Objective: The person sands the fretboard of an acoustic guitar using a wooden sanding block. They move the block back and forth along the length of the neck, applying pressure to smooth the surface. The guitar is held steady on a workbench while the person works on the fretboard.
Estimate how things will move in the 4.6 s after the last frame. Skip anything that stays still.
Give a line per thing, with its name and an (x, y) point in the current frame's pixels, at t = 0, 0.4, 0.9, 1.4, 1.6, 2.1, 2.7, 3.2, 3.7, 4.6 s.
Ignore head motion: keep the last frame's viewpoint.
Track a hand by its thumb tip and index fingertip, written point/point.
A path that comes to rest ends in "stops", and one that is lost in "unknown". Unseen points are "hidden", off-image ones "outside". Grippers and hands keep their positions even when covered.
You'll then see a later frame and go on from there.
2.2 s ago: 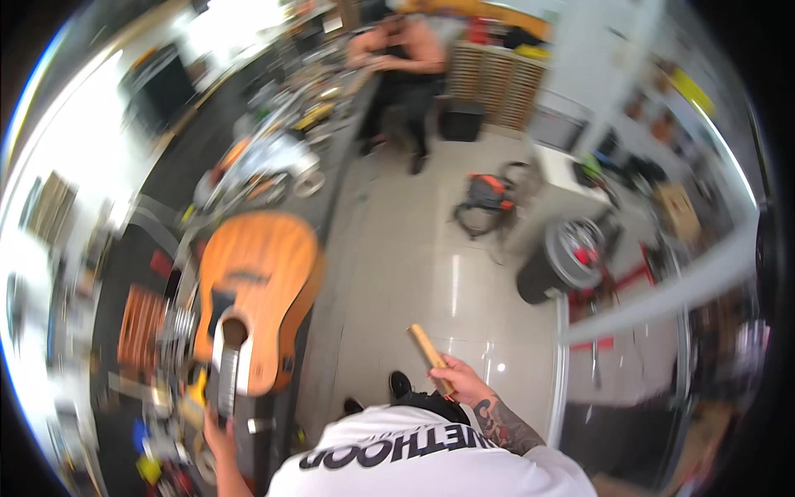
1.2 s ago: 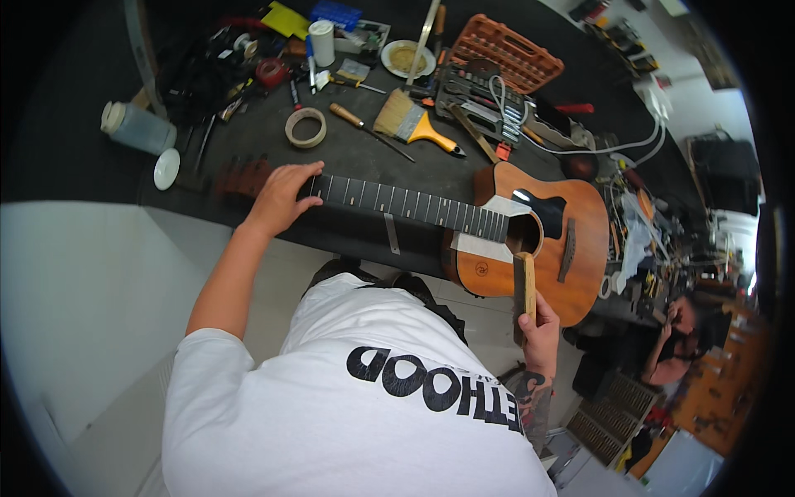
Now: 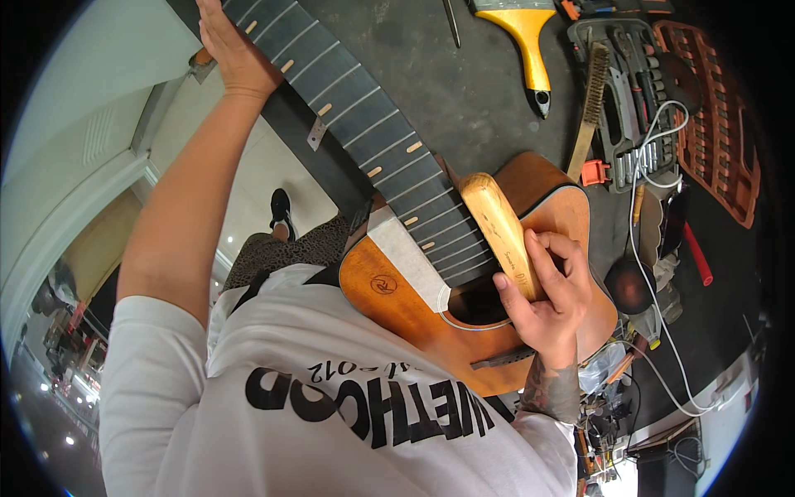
wooden sanding block: (502, 236) (492, 228) (497, 222) (463, 131) (445, 96) outside outside outside outside outside
left hand: (286, 18)/outside (277, 13)/(202, 0) (297, 17)/outside (310, 19)/outside (316, 21)/outside (320, 24)/outside (332, 27)/outside (330, 23)/outside (325, 19)/outside (315, 13)/outside
right hand: (503, 275)/(525, 232) (494, 270)/(516, 223) (493, 265)/(515, 217) (460, 188)/(480, 120) (442, 151)/(458, 80) (369, 38)/outside outside outside outside outside

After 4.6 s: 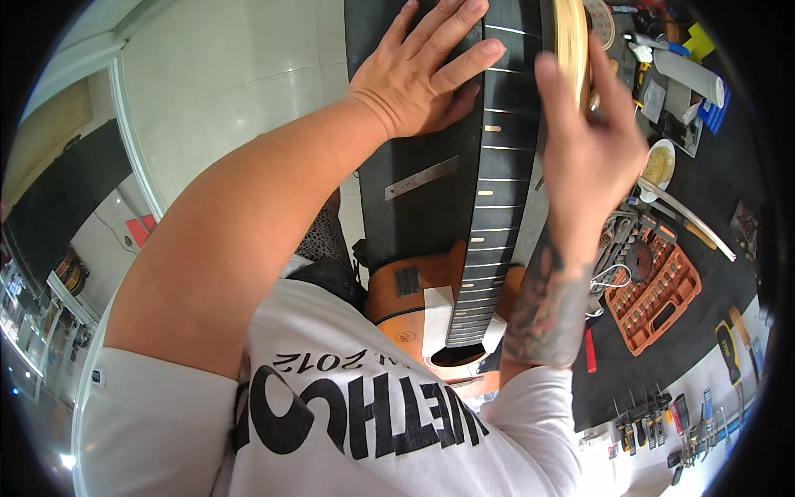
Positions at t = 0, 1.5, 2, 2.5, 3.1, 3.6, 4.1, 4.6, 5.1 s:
wooden sanding block: (569, 52) (521, 239) (513, 254) (551, 136) (565, 51) (524, 229) (581, 349) (618, 376) (562, 53)
left hand: (470, 83)/(502, 43) (455, 82)/(479, 21) (463, 87)/(487, 13) (464, 78)/(496, 31) (458, 85)/(494, 31) (460, 83)/(495, 32) (445, 74)/(466, 13) (448, 92)/(478, 42) (463, 89)/(503, 52)
right hand: (542, 67)/(586, 48) (512, 287)/(539, 239) (489, 302)/(525, 258) (523, 186)/(567, 140) (559, 22)/outside (500, 274)/(537, 230) (550, 410)/(590, 347) (609, 410)/(650, 351) (584, 19)/outside

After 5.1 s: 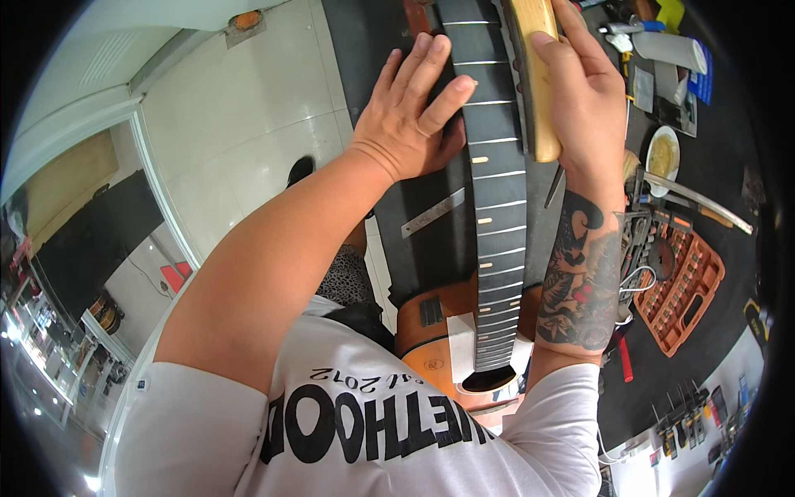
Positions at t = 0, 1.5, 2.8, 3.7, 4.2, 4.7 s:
wooden sanding block: (534, 68) (547, 133) (554, 244) (556, 156) (557, 196) (538, 47)
left hand: (458, 121)/(478, 82) (460, 115)/(473, 61) (460, 109)/(479, 55) (459, 108)/(477, 55) (460, 113)/(479, 56) (463, 111)/(485, 59)
right hand: (542, 28)/outside (540, 138)/(566, 81) (544, 260)/(579, 208) (547, 159)/(578, 106) (548, 212)/(582, 156) (536, 12)/outside

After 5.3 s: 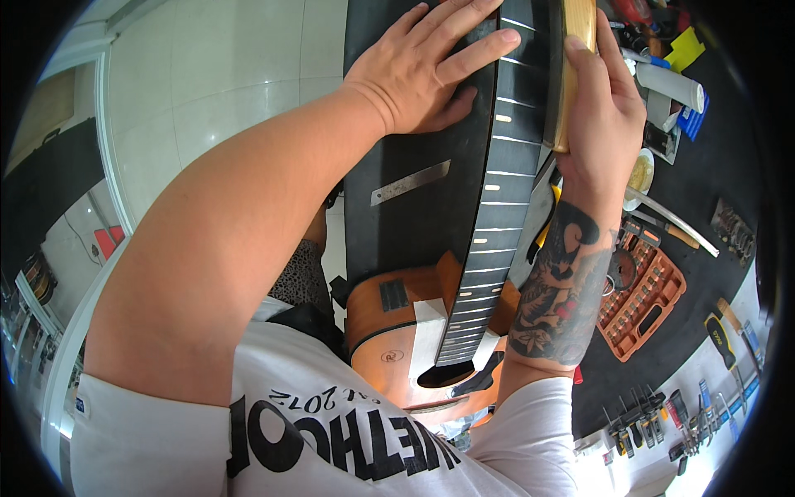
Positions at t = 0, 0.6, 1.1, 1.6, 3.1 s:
wooden sanding block: (571, 65) (540, 236) (587, 88) (565, 61) (527, 274)
right hand: (583, 34)/(591, 6) (531, 246)/(569, 201) (602, 59)/(614, 29) (580, 29)/(582, 0) (512, 292)/(551, 248)

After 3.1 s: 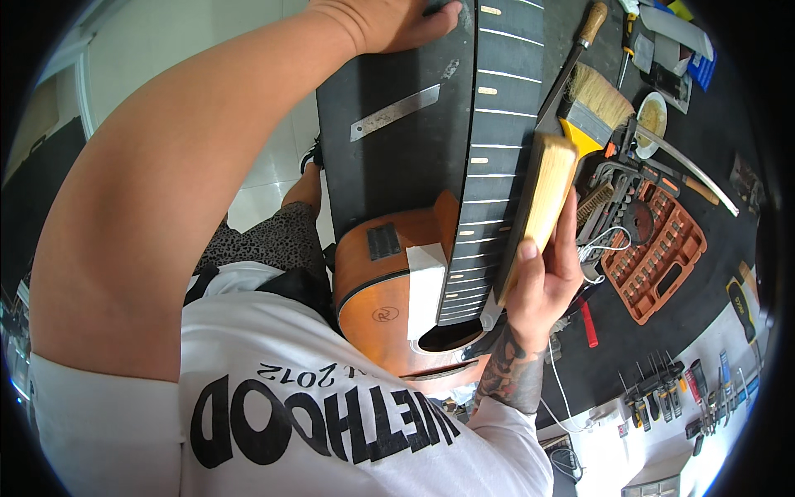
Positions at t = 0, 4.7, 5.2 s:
wooden sanding block: (539, 216) (546, 203) (555, 133)
right hand: (523, 238)/(565, 187) (537, 211)/(582, 162) (573, 115)/(597, 70)

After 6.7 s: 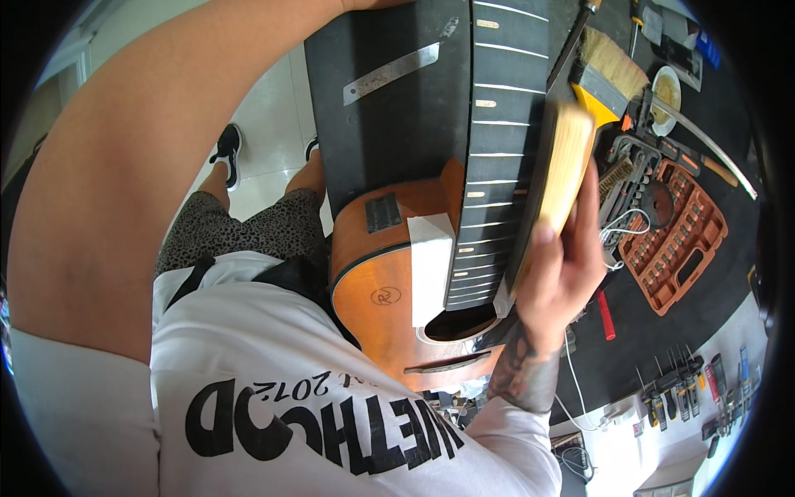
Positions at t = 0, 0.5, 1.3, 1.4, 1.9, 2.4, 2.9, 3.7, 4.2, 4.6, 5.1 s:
wooden sanding block: (553, 193) (563, 153) (583, 278) (581, 274) (577, 278) (567, 271) (576, 253) (591, 263) (577, 259) (583, 253) (571, 269)
right hand: (546, 212)/(591, 157) (555, 169)/(593, 113) (593, 305)/(592, 257) (592, 302)/(587, 253) (580, 306)/(580, 257) (580, 296)/(560, 257) (587, 288)/(585, 244) (605, 291)/(611, 243) (591, 283)/(586, 240) (601, 279)/(593, 233) (597, 286)/(597, 240)

